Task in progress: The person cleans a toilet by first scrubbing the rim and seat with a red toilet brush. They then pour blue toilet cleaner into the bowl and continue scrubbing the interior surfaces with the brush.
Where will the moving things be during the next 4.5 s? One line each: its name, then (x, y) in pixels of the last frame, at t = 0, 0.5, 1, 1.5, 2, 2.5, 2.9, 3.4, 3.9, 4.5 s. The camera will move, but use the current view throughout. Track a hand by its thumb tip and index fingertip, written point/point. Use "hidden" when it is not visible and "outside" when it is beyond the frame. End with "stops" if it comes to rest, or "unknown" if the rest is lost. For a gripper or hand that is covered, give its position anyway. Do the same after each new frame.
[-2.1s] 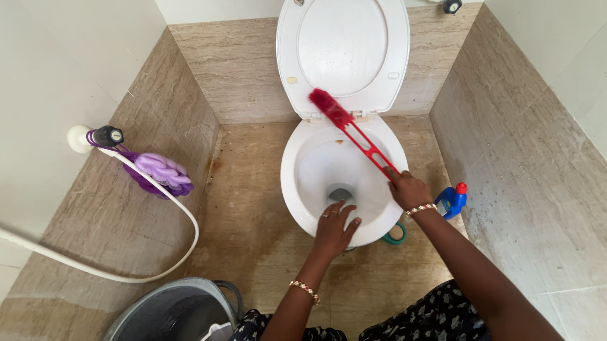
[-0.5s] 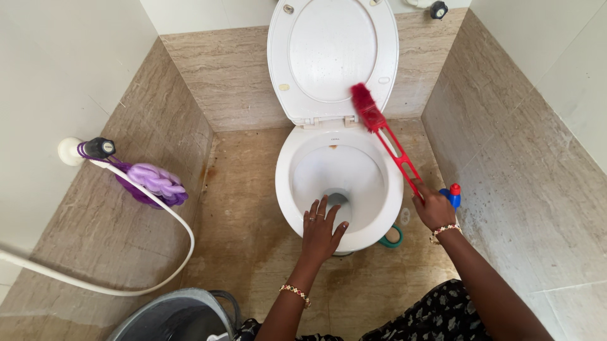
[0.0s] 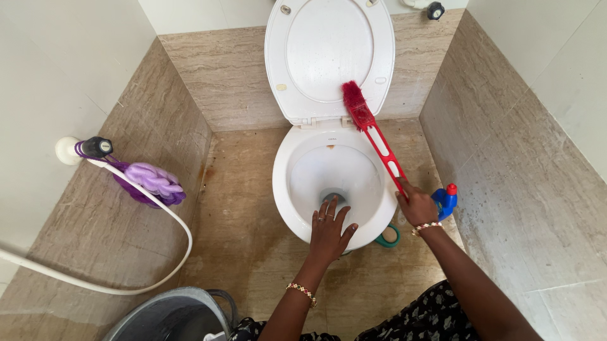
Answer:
red toilet brush: (373, 133) (386, 116) (358, 127) (351, 129) (348, 130) (350, 129) (382, 120) (347, 113) (310, 79) (313, 80)
left hand: (357, 223)/(348, 207) (351, 224)/(342, 208) (350, 225)/(342, 208) (351, 226)/(342, 208) (355, 218)/(345, 200) (350, 218)/(340, 199) (344, 221)/(334, 204) (350, 223)/(340, 205) (346, 222)/(336, 205) (337, 225)/(328, 209)
right hand: (396, 193)/(398, 176) (408, 178)/(411, 161) (387, 182)/(388, 166) (377, 187)/(376, 172) (371, 188)/(373, 172) (371, 188)/(373, 174) (405, 180)/(408, 165) (377, 175)/(377, 156) (352, 127)/(345, 112) (362, 119)/(354, 106)

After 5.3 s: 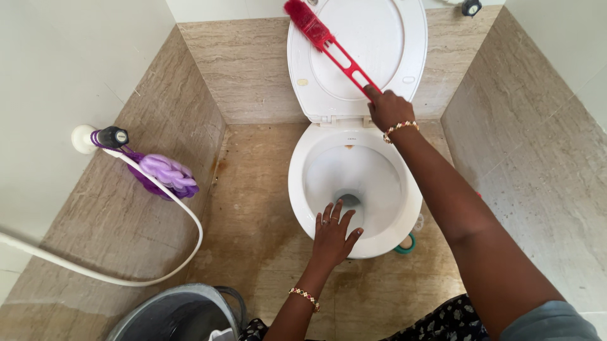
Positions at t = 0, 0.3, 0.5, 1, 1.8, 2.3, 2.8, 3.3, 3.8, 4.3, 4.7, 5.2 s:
red toilet brush: (334, 51) (337, 76) (348, 23) (392, 14) (380, 12) (368, 14) (429, 72) (418, 87) (412, 70) (396, 83) (349, 79) (357, 83)
left hand: (361, 229)/(352, 211) (360, 229)/(351, 211) (363, 227)/(355, 209) (365, 226)/(356, 207) (377, 234)/(369, 215) (376, 235)/(367, 217) (377, 235)/(368, 216) (391, 226)/(383, 206) (390, 167)/(383, 148) (374, 160)/(366, 130) (354, 145)/(346, 122) (362, 147)/(352, 124)
right hand: (371, 107)/(368, 91) (381, 124)/(376, 109) (375, 91)/(375, 72) (394, 84)/(402, 63) (396, 80)/(401, 63) (385, 79)/(389, 64) (422, 143)/(431, 126) (409, 156)/(419, 141) (391, 125)/(401, 115) (370, 147)/(372, 133) (356, 145)/(353, 128) (359, 137)/(354, 129)

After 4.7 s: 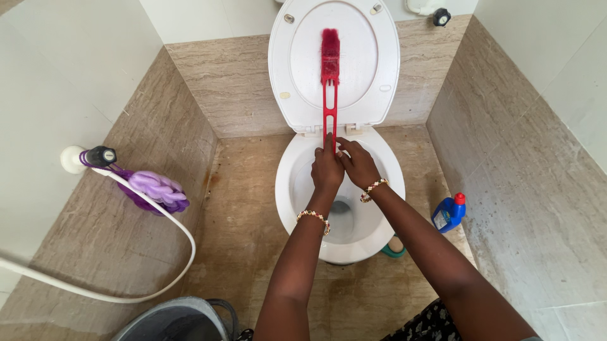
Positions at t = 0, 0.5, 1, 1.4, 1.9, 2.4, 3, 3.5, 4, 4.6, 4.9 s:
red toilet brush: (330, 91) (338, 95) (337, 102) (329, 98) (323, 95) (331, 92) (336, 93) (342, 117) (340, 119) (330, 120) (327, 110)
left hand: (338, 154)/(329, 132) (346, 155)/(336, 133) (347, 158)/(333, 138) (343, 149)/(348, 152) (336, 148)/(339, 156) (337, 143)/(340, 150) (342, 147)/(345, 156) (345, 173)/(345, 180) (345, 175)/(344, 184) (340, 176)/(341, 185) (346, 164)/(342, 176)
right hand: (339, 153)/(336, 137) (343, 146)/(339, 138) (351, 158)/(342, 162) (350, 156)/(342, 158) (343, 155)/(334, 160) (342, 152)/(335, 161) (349, 159)/(340, 160) (350, 183)/(341, 189) (349, 185)/(339, 191) (344, 183)/(335, 193) (346, 174)/(341, 186)

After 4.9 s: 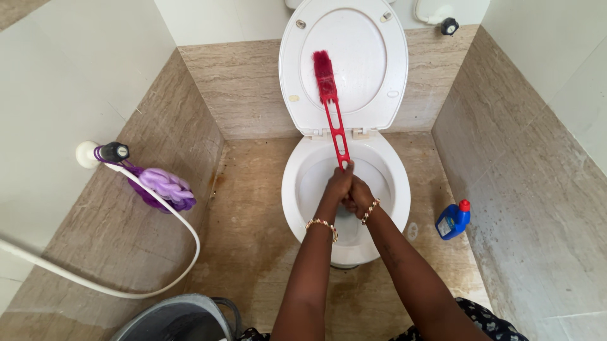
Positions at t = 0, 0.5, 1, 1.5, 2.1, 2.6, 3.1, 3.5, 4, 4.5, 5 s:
red toilet brush: (332, 111) (332, 108) (342, 119) (349, 119) (354, 121) (363, 115) (359, 98) (348, 80) (326, 106) (322, 115) (318, 108)
left hand: (350, 165)/(345, 177) (354, 168)/(344, 176) (356, 181)/(345, 188) (358, 183)/(348, 190) (361, 184)/(351, 191) (363, 179)/(352, 184) (362, 162)/(352, 169) (356, 144)/(346, 152) (346, 167)/(340, 175) (343, 175)/(338, 183) (344, 167)/(337, 176)
right hand: (350, 175)/(345, 187) (349, 176)/(345, 186) (351, 188)/(343, 193) (352, 190)/(345, 195) (354, 190)/(346, 196) (356, 184)/(346, 190) (356, 168)/(347, 175) (348, 152)/(342, 158) (343, 172)/(334, 179) (340, 182)/(331, 188) (341, 175)/(333, 183)

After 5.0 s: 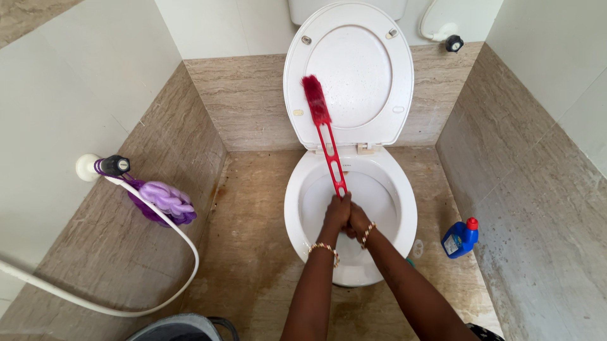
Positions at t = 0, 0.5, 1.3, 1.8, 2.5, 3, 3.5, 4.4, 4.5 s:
red toilet brush: (324, 134) (325, 130) (349, 153) (337, 152) (342, 152) (344, 147) (351, 153) (336, 133) (335, 120)
left hand: (350, 193)/(343, 202) (348, 188)/(341, 198) (365, 215)/(355, 221) (350, 213)/(342, 222) (352, 215)/(344, 223) (354, 211)/(344, 217) (368, 214)/(357, 220) (371, 216)/(360, 202) (375, 218)/(363, 202)
right hand: (347, 201)/(338, 209) (346, 199)/(339, 207) (361, 222)/(350, 230) (344, 221)/(337, 229) (347, 222)/(339, 227) (349, 220)/(341, 222) (364, 225)/(354, 225) (361, 194)/(365, 172) (362, 180)/(365, 159)

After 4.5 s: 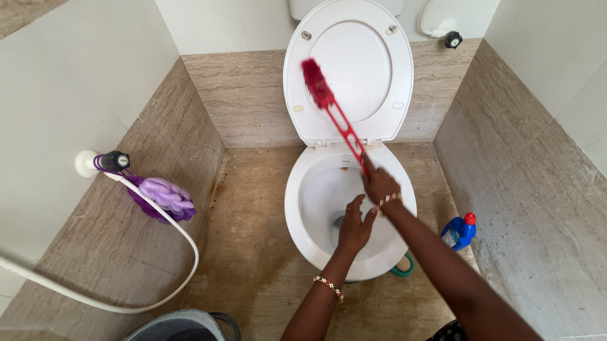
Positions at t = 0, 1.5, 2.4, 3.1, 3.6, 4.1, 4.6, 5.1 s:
red toilet brush: (335, 113) (353, 103) (360, 60) (375, 45) (372, 48) (386, 57) (395, 73) (374, 122)
left hand: (375, 210)/(363, 194) (388, 233)/(380, 212) (392, 231)/(385, 210) (394, 239)/(389, 221) (392, 242)/(389, 225) (394, 244)/(390, 229) (398, 249)/(395, 234) (400, 253)/(397, 237)
right hand: (362, 173)/(364, 152) (371, 163)/(379, 147) (387, 119)/(392, 103) (386, 107)/(393, 91) (386, 111)/(392, 97) (393, 119)/(402, 106) (397, 143)/(406, 126) (390, 189)/(397, 173)

